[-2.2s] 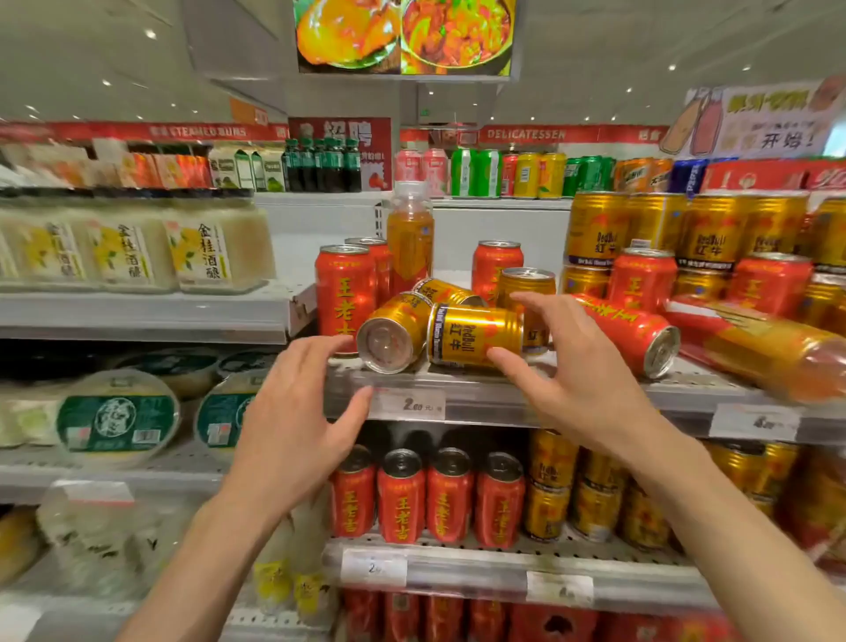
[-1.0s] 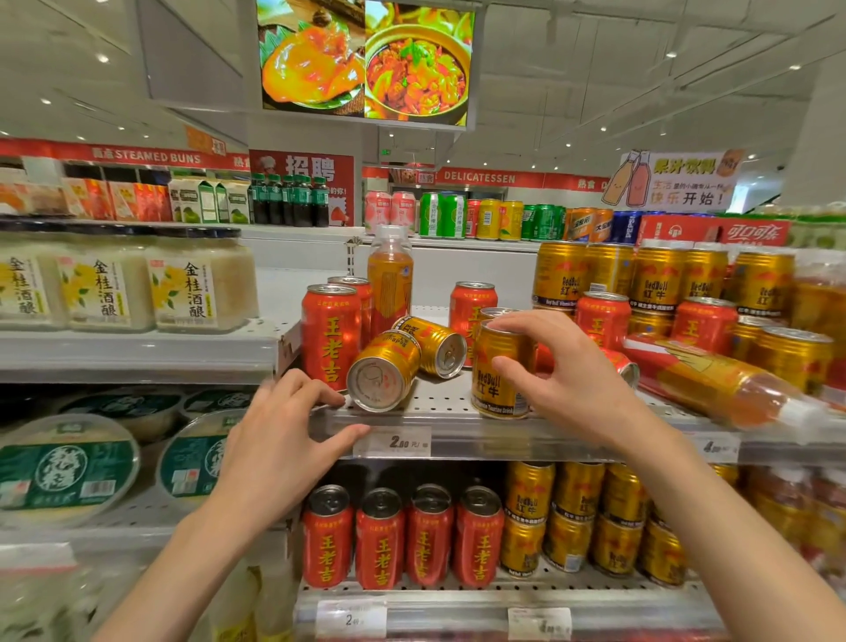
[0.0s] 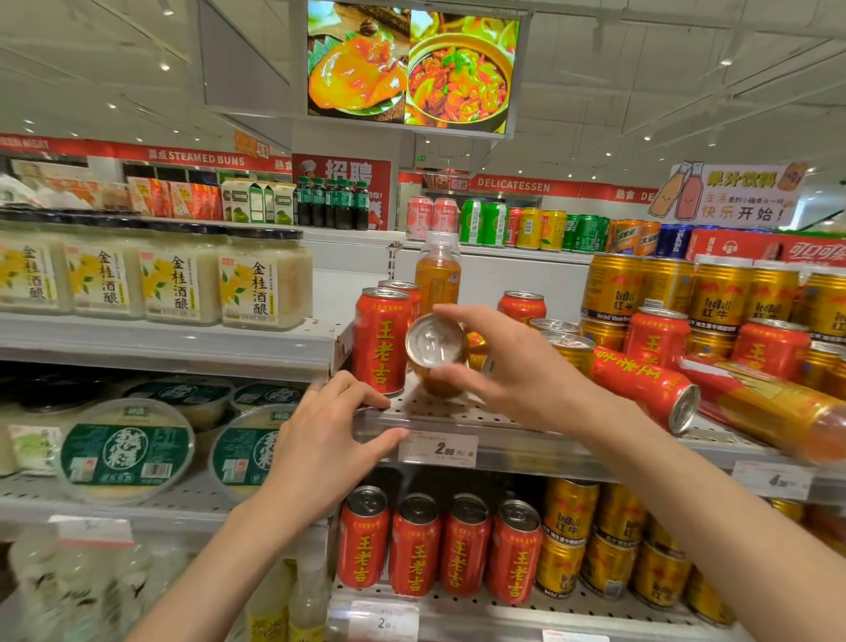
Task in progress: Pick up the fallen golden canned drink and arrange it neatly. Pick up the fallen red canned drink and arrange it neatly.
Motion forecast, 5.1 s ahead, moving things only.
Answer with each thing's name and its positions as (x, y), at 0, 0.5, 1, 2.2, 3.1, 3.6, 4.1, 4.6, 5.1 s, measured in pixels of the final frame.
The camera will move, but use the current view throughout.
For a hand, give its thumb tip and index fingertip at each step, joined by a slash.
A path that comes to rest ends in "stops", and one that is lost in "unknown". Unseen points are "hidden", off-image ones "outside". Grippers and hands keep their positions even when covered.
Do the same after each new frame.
gold Red Bull can: (566, 360) (566, 360) (566, 360) (566, 360) (566, 360) (539, 378) (523, 373) stops
gold Red Bull can: (476, 347) (476, 347) (476, 347) (491, 354) (485, 352) stops
left hand: (410, 431)/(389, 405) (421, 429)/(390, 406) (434, 433)/(414, 410) (442, 429)/(411, 411) (447, 431)/(414, 408) (451, 432)/(419, 398) (437, 432)/(418, 406) (459, 490)/(452, 467) (631, 502)/(627, 474)
right hand: (434, 369)/(433, 300) (432, 331)/(438, 315) (487, 334)/(491, 315) (487, 335)/(472, 305) (550, 356)/(577, 302) (515, 388)/(561, 330) (519, 415)/(560, 351) (632, 538)/(638, 500) (782, 530)/(773, 500)

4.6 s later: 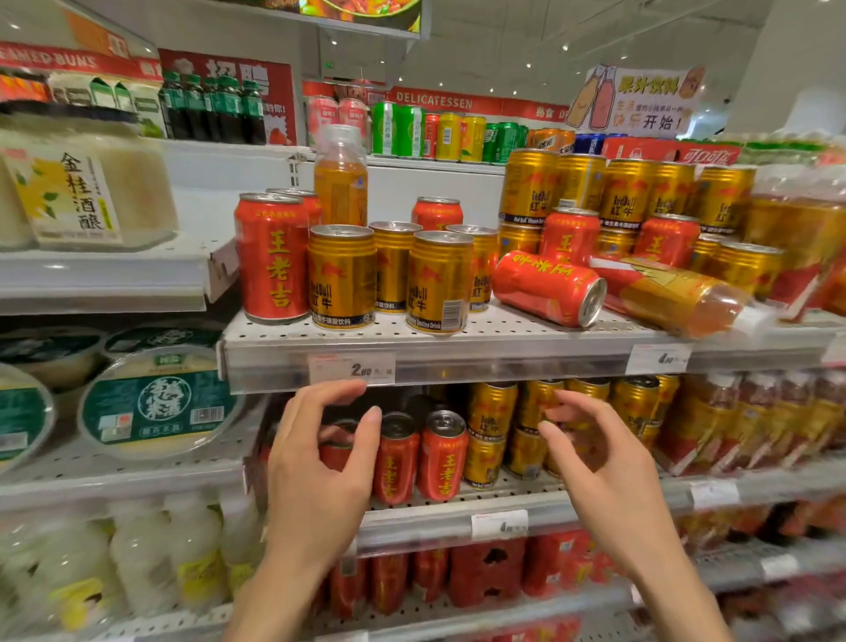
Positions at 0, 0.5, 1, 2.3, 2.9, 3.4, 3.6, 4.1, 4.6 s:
red Wanglaoji can: (549, 287) (549, 287) (549, 287) (543, 264) (530, 261) stops
plastic bottle of amber drink: (677, 298) (677, 298) (677, 298) (677, 298) (677, 298) (669, 292) (681, 290) (644, 241) (629, 239)
left hand: (376, 408)/(367, 386) (544, 395)/(541, 369) (582, 349)/(569, 321) (552, 350)/(520, 336) (551, 349)/(531, 330) (609, 341)/(573, 323) stops
right hand: (545, 426)/(551, 392) (667, 399)/(662, 375) (683, 386)/(675, 356) (570, 228)/(566, 203) (591, 260)/(597, 205) (676, 321)/(709, 260) (689, 312)/(736, 250) (667, 202)/(695, 150) (641, 267)/(663, 222)

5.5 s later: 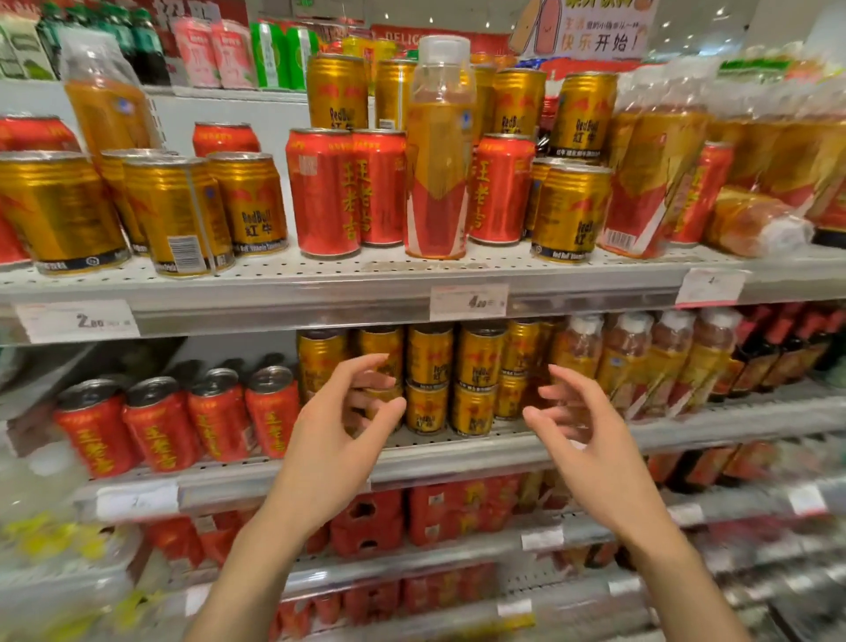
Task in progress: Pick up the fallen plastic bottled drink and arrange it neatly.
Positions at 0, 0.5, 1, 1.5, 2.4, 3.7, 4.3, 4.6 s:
plastic bottle of amber drink: (757, 222) (757, 222) (757, 222) (755, 219) (756, 161) (727, 165) (736, 146) (736, 146)
red Wanglaoji can: (698, 193) (698, 193) (698, 193) (698, 193) (698, 193) (698, 193) (699, 191) (726, 190)
left hand: (399, 403)/(391, 358) (574, 360)/(568, 324) (691, 299)/(684, 261) (689, 282)/(676, 263) (697, 277)/(685, 263) (690, 270)/(686, 258) (677, 251)/(677, 218) (688, 254)/(680, 219)
right hand: (531, 409)/(547, 364) (687, 353)/(683, 324) (744, 295)/(744, 264) (761, 264)/(817, 225) (826, 77)/(829, 52) (772, 141)/(785, 92) (708, 171)/(722, 135) (731, 167)/(769, 158)

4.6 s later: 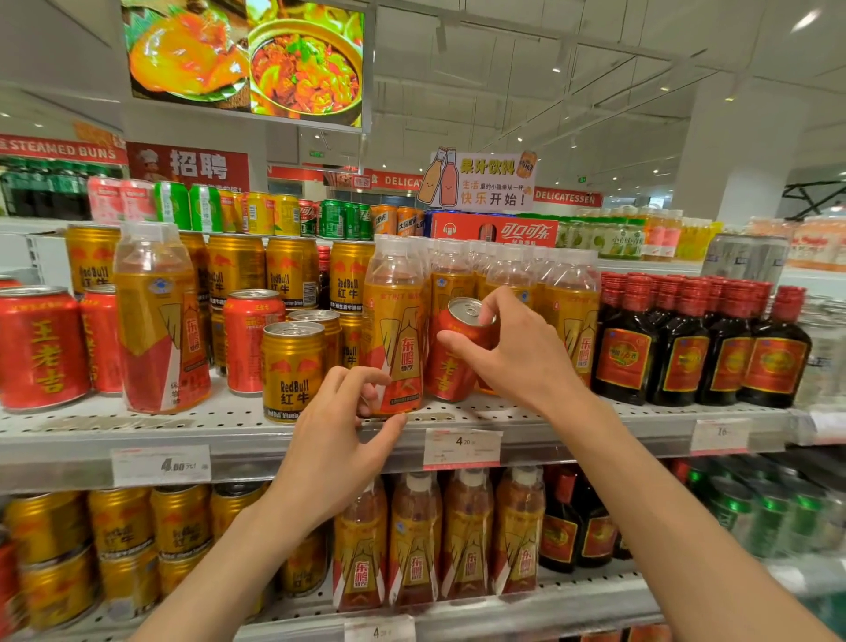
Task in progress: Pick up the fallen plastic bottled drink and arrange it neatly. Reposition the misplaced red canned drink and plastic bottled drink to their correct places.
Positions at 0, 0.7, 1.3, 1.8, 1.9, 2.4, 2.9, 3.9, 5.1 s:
red Wanglaoji can: (459, 349) (478, 404) (316, 454) outside outside outside outside outside outside
left hand: (404, 416)/(394, 380) (466, 453)/(439, 378) (285, 515)/(271, 427) outside outside outside outside outside outside
right hand: (442, 332)/(484, 323) (512, 376)/(516, 356) (352, 435)/(363, 409) outside outside outside outside outside outside

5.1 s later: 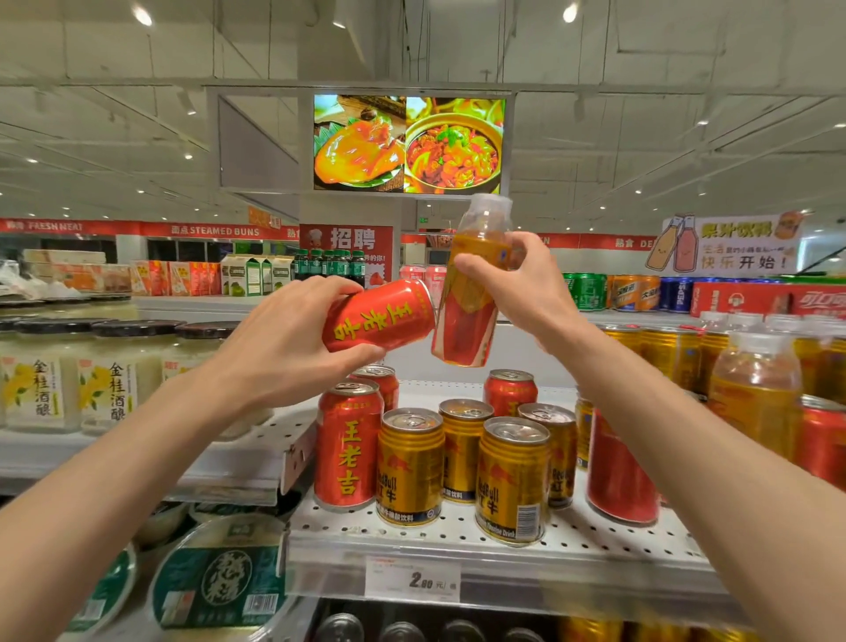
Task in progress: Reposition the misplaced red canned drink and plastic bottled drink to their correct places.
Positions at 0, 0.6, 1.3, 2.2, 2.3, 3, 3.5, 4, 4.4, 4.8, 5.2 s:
red Wanglaoji can: (379, 316) (439, 331) (434, 366) (424, 386) stops
plastic bottle of amber drink: (473, 282) (531, 310) (525, 323) (526, 324) (527, 325) (562, 342) outside outside outside outside outside
left hand: (389, 350)/(371, 289) (451, 350)/(433, 303) (458, 383)/(443, 320) (443, 363)/(435, 343) (447, 336)/(442, 323) (548, 427)/(528, 319) outside/(833, 436) outside outside outside outside
right hand: (458, 255)/(494, 238) (523, 271)/(546, 252) (515, 283)/(536, 265) (516, 287)/(543, 262) (517, 287)/(544, 263) (578, 300)/(615, 303) outside outside outside outside outside

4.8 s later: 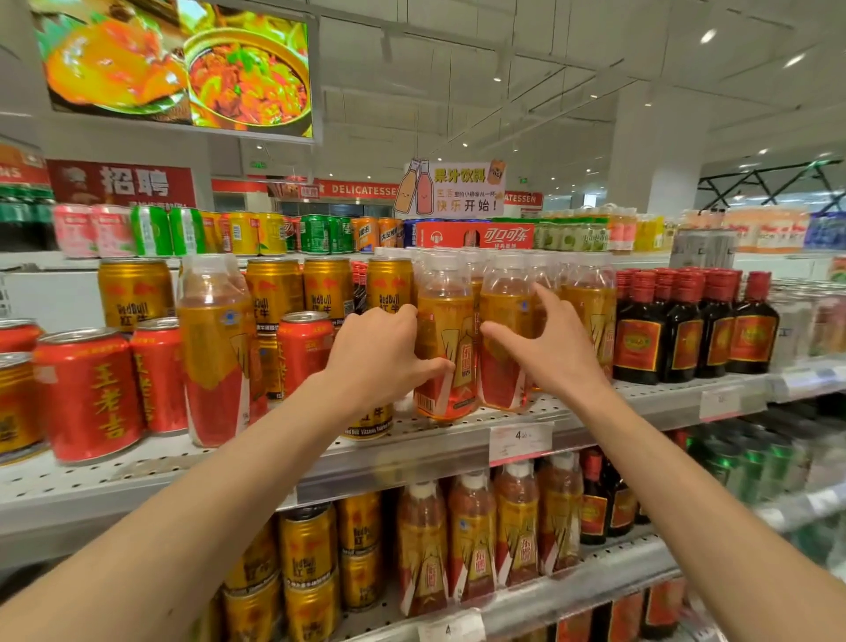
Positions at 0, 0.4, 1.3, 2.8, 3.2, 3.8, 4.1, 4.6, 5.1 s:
plastic bottle of amber drink: (219, 352) (219, 352) (219, 352) (182, 359) (152, 373) (395, 380) (496, 371) (476, 372) (458, 355)
left hand: (459, 357)/(413, 318) (465, 357)/(421, 321) (364, 395)/(351, 348) (105, 456)/(97, 407) (164, 432)/(162, 351) (422, 438)/(390, 375) (520, 415)/(469, 368) (495, 405)/(449, 371) (480, 383)/(431, 354)
right hand: (483, 322)/(537, 276) (491, 350)/(533, 315) (487, 409)/(494, 387) (160, 349)/(245, 294) (154, 352)/(245, 297) (395, 363)/(426, 310) (501, 359)/(494, 314) (503, 374)/(524, 374) (497, 367)/(506, 363)

